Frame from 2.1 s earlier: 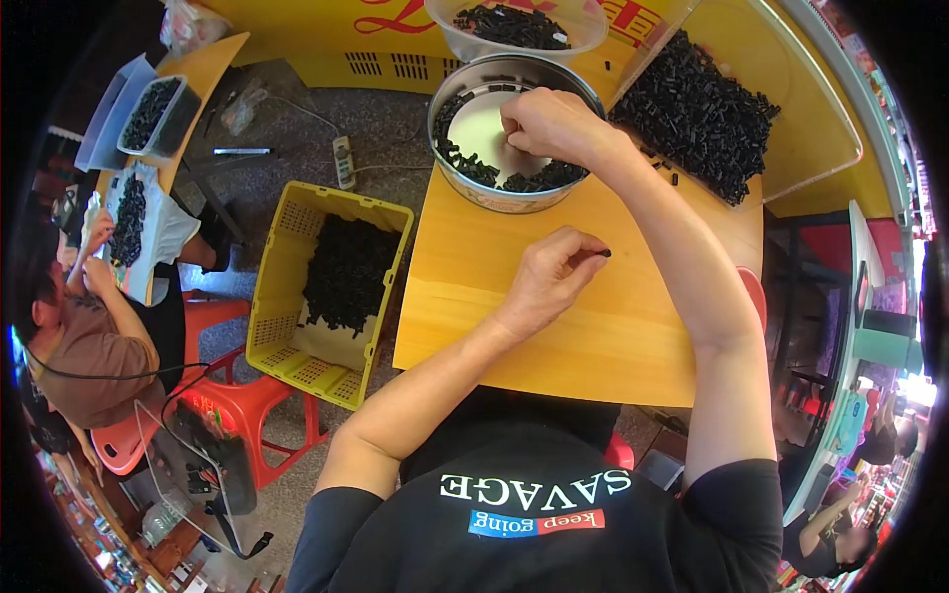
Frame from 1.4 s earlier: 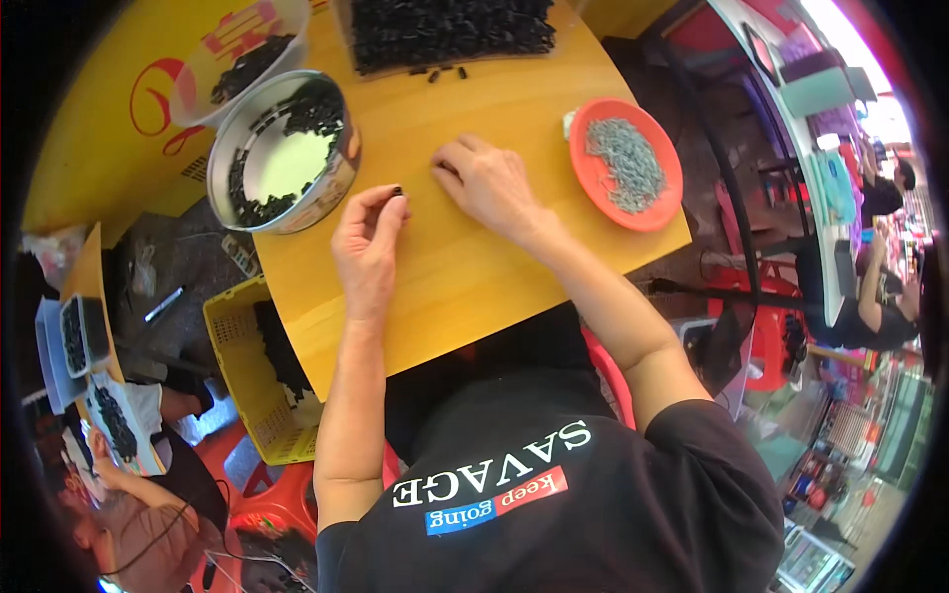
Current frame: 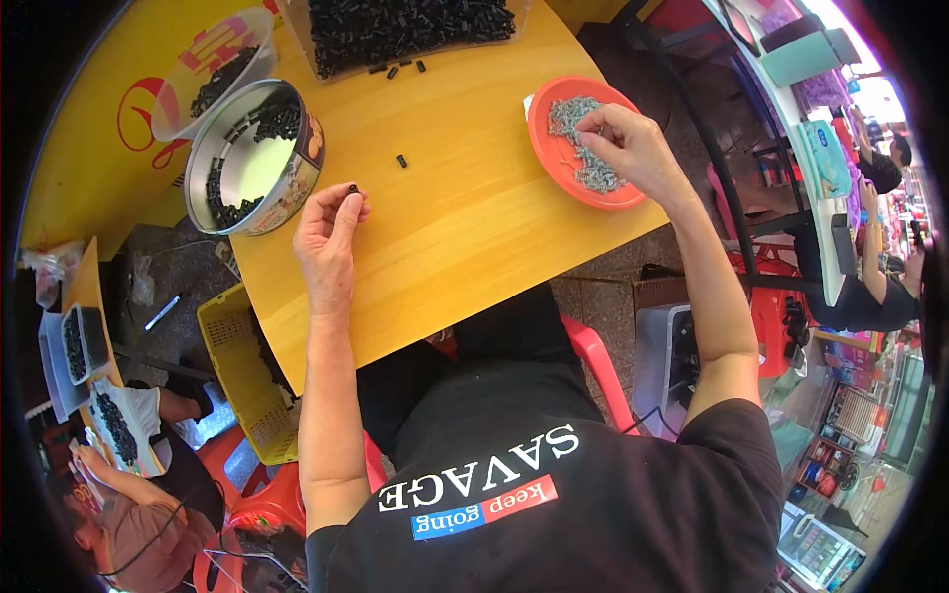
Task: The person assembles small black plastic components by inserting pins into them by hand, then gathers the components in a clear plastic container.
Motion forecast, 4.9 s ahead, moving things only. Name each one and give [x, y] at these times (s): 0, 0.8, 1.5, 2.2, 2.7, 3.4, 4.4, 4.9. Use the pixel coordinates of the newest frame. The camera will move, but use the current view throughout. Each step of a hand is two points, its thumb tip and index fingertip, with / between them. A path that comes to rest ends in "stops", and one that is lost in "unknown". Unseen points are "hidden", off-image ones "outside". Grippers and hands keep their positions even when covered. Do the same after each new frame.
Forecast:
black plastic sleeve: [353, 188] [373, 188] [370, 186] [369, 184] [373, 189] [383, 193] [407, 232] [416, 231]
small black plastic insert: [402, 160] [406, 157] [410, 155] [374, 176] [377, 185] [395, 183] [417, 224] [434, 219]
small metal pin: [578, 135] [375, 183] hidden hidden hidden hidden hidden hidden
left hand: [355, 198]/[353, 184] [372, 197]/[371, 186] [369, 196]/[369, 182] [369, 194]/[371, 183] [374, 196]/[372, 191] [381, 205]/[378, 194] [402, 247]/[392, 238] [411, 249]/[403, 230]
right hand: [588, 139]/[585, 129] [379, 181]/[377, 177] [413, 155]/[418, 145] [375, 175]/[371, 168] [387, 183]/[377, 177] [403, 171]/[404, 177] [410, 208]/[446, 215] [449, 195]/[415, 233]

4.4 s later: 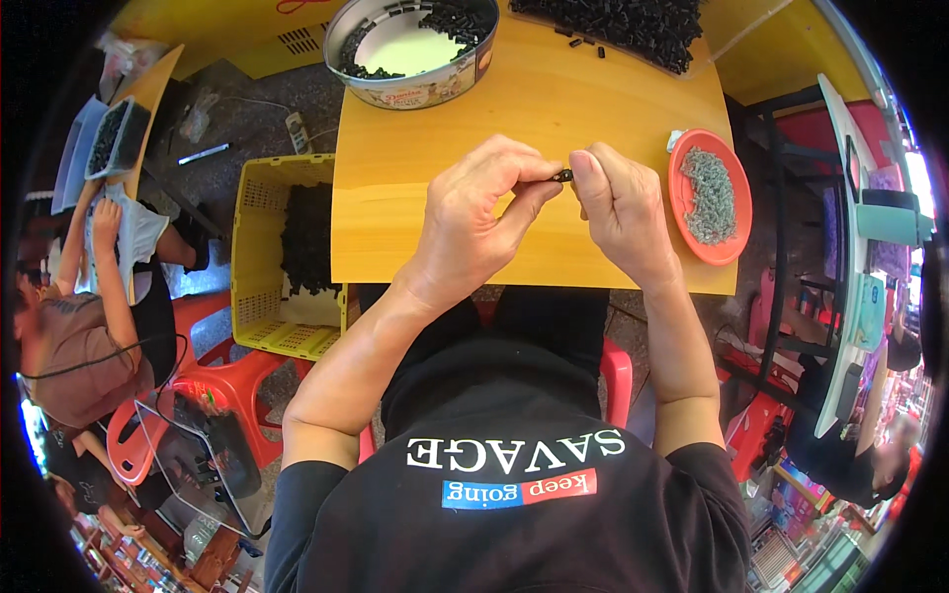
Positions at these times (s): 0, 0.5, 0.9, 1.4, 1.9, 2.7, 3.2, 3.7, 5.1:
black plastic sleeve: [560, 176] [568, 181] [570, 197] [548, 197] [279, 206] hidden hidden hidden hidden
small black plastic insert: [569, 175] [586, 180] [580, 197] hidden hidden hidden hidden hidden hidden
black plastic sleeve: [601, 52] [601, 52] [601, 52] [601, 52] [601, 52] hidden hidden [576, 94] [550, 164]
left hand: [551, 186]/[550, 173] [555, 193]/[563, 172] [560, 208]/[569, 186] [546, 209]/[553, 187] [278, 215]/[275, 199] [511, 170]/[519, 158] [505, 165]/[513, 154] [532, 130]/[540, 116] [537, 172]/[542, 160]
right hand: [573, 158]/[594, 183] [613, 168]/[558, 183] [597, 186]/[569, 202] [566, 177]/[547, 192] [595, 76]/[593, 76] outside [600, 53]/[614, 58] [588, 104]/[578, 93] [692, 205]/[696, 201]

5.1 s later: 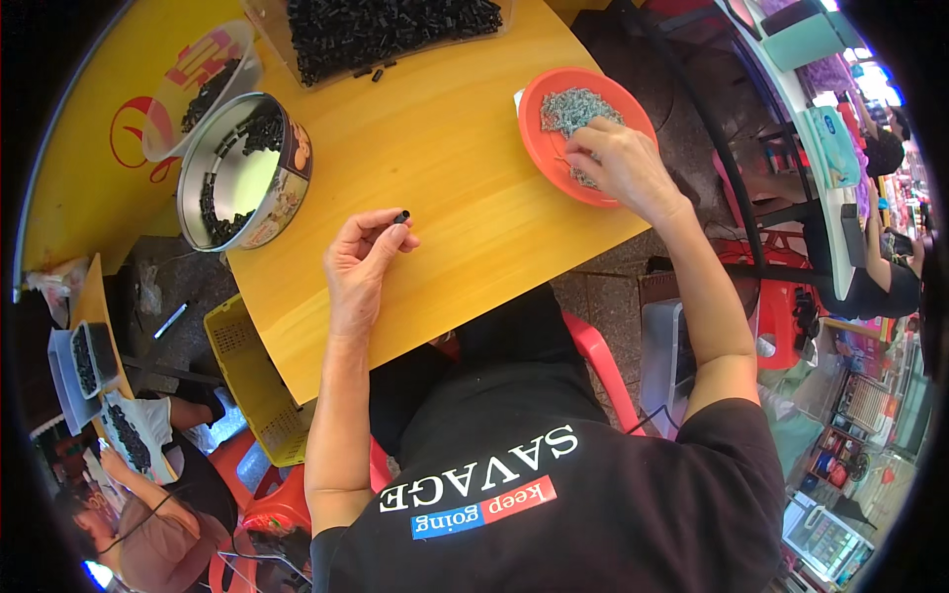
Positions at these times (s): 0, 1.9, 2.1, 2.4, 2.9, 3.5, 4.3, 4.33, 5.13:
black plastic sleeve: [402, 216] hidden [396, 218] [397, 217] [396, 219] [397, 219] [381, 222] [377, 223] [366, 215]
small metal pin: hidden hidden hidden hidden hidden [558, 139] [409, 211] [405, 211] hidden
right hand: [578, 155]/[579, 147] [597, 116]/[582, 116] [600, 114]/[581, 108] [594, 120]/[581, 111] [586, 149]/[585, 142] [570, 146]/[572, 139] [414, 212]/[409, 203] [413, 213]/[406, 204] [231, 202]/[229, 201]

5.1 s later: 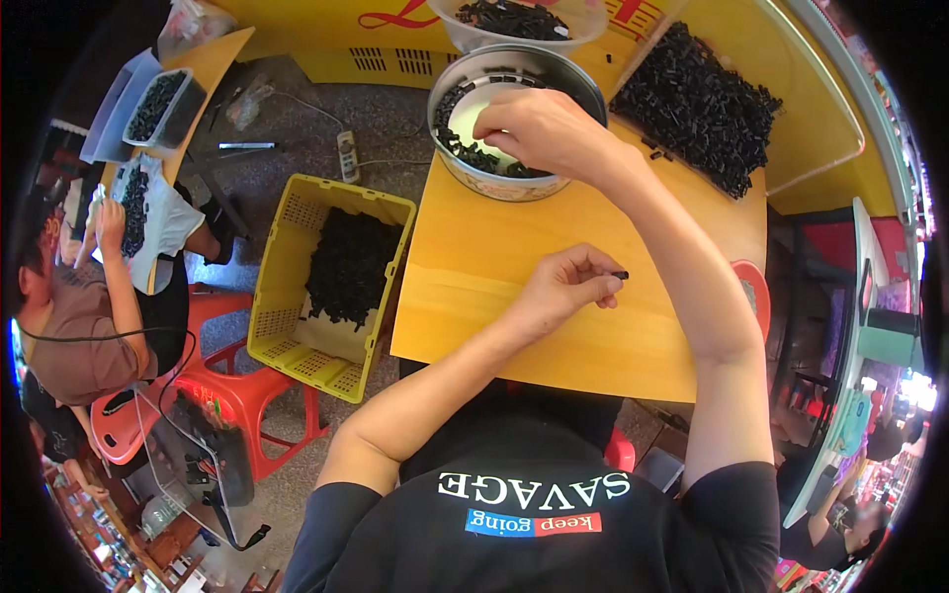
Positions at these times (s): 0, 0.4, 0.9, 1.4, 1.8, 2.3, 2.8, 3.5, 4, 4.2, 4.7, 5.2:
black plastic sleeve: [620, 274] [623, 277] [613, 264] [608, 260] [612, 266] [614, 269] [613, 271] [620, 281] [624, 306] [625, 308] [625, 319] [508, 277]
small black plastic insert: hidden hidden [623, 225] [622, 252] [637, 256] [625, 268] [625, 273] [630, 286] [635, 310] [636, 312] [632, 321] hidden
left hand: [617, 281]/[618, 275] [620, 284]/[620, 277] [607, 271]/[610, 261] [601, 268]/[606, 254] [608, 272]/[608, 262] [609, 277]/[609, 265] [608, 276]/[611, 266] [617, 290]/[624, 274] [621, 318]/[632, 301] [623, 317]/[634, 303] [617, 326]/[626, 317] [504, 288]/[508, 272]
right hand: [490, 131]/[485, 127] [495, 133]/[491, 127] [639, 229]/[627, 219] [630, 262]/[622, 240] [643, 264]/[638, 245] [629, 277]/[630, 262] [630, 282]/[628, 267] [645, 280]/[621, 291] [651, 306]/[626, 304] [653, 308]/[624, 301] [642, 325]/[630, 316] [619, 275]/[603, 263]

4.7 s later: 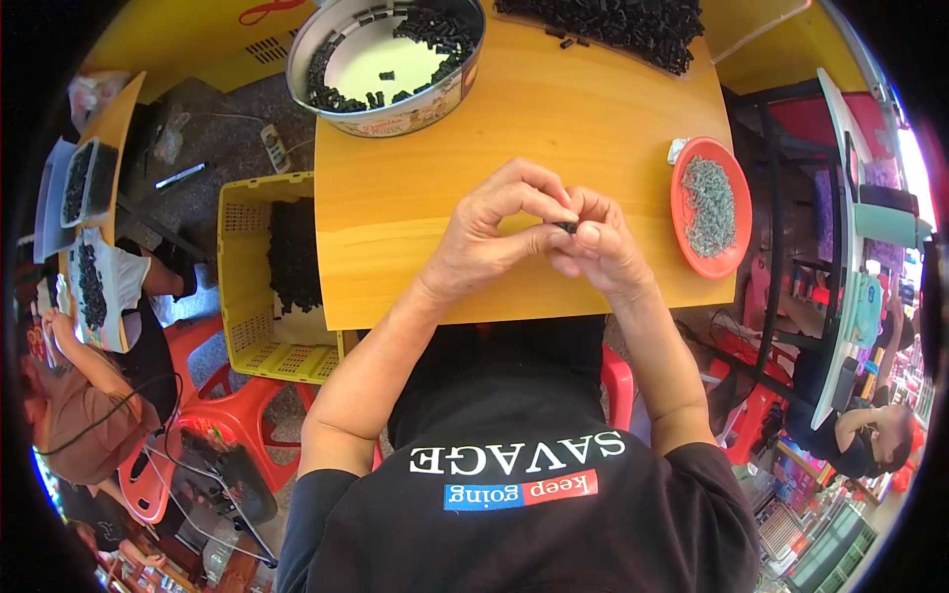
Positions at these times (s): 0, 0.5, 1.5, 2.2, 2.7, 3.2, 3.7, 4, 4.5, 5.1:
black plastic sleeve: [565, 227] [410, 214] hidden hidden hidden hidden hidden hidden hidden hidden
black plastic sleeve: [566, 43] [566, 43] [557, 119] [573, 202] [538, 180] [541, 185] [552, 192] stops
small metal pin: hidden hidden hidden hidden hidden hidden [571, 193] [556, 186] [560, 191] [551, 195]
left hand: [558, 237]/[564, 223] [411, 227]/[407, 209] [486, 200]/[494, 175] [553, 205]/[555, 188] [524, 186]/[524, 168] [528, 193]/[530, 176] [540, 197]/[543, 179] [543, 200]/[546, 182] stops
right hand: [587, 229]/[572, 222] [548, 178]/[531, 171] [570, 124]/[555, 109] [576, 216]/[567, 201] [707, 216]/[708, 210] [686, 207]/[687, 202] [587, 195]/[586, 186] [567, 187]/[569, 180] [574, 194]/[578, 187] [564, 202]/[567, 190]

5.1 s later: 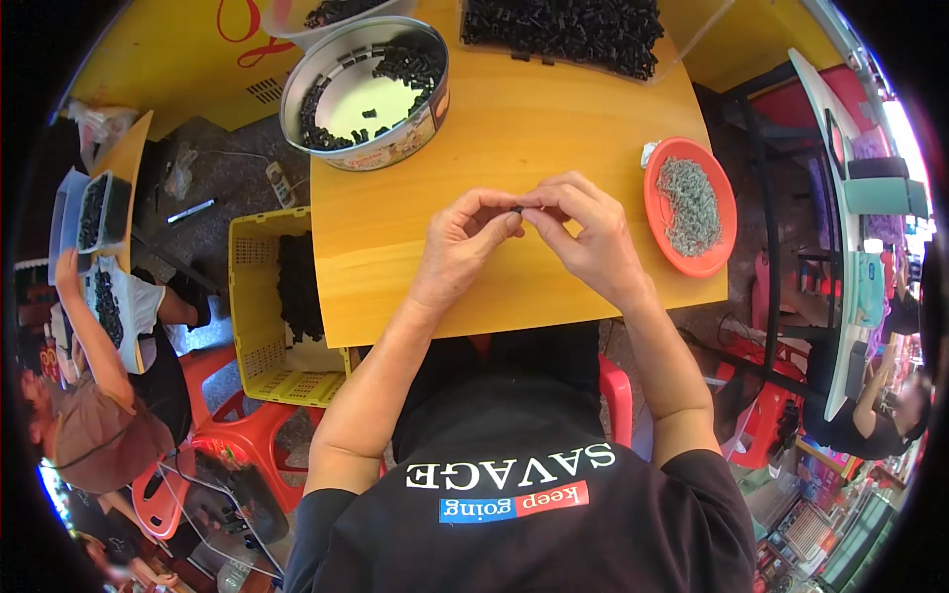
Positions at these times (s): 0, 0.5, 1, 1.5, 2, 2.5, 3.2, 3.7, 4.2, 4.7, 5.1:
black plastic sleeve: [516, 211] [517, 205] [518, 208] [519, 207] [511, 199] [508, 193] [517, 211] [523, 211] [534, 243] [529, 262] [314, 242]
small black plastic insert: hidden [548, 60] [542, 65] [537, 69] [532, 97] [515, 190] [515, 211] [531, 209] [544, 252] hidden hidden
left hand: [516, 218]/[519, 205] [512, 214]/[516, 199] [515, 216]/[519, 205] [515, 215]/[520, 205] [505, 208]/[509, 193] [501, 203]/[503, 188] [513, 214]/[521, 208] [513, 219]/[522, 205] [535, 257]/[541, 235] [525, 275]/[529, 258] [316, 256]/[310, 239]
right hand: [534, 215]/[535, 203] [542, 123]/[537, 124] [549, 68]/[552, 61] [548, 72]/[551, 66] [540, 107]/[535, 99] [533, 189]/[522, 175] [533, 207]/[530, 198] [570, 196]/[541, 212] [568, 229]/[533, 246] [544, 244]/[537, 259] [469, 179]/[458, 177]

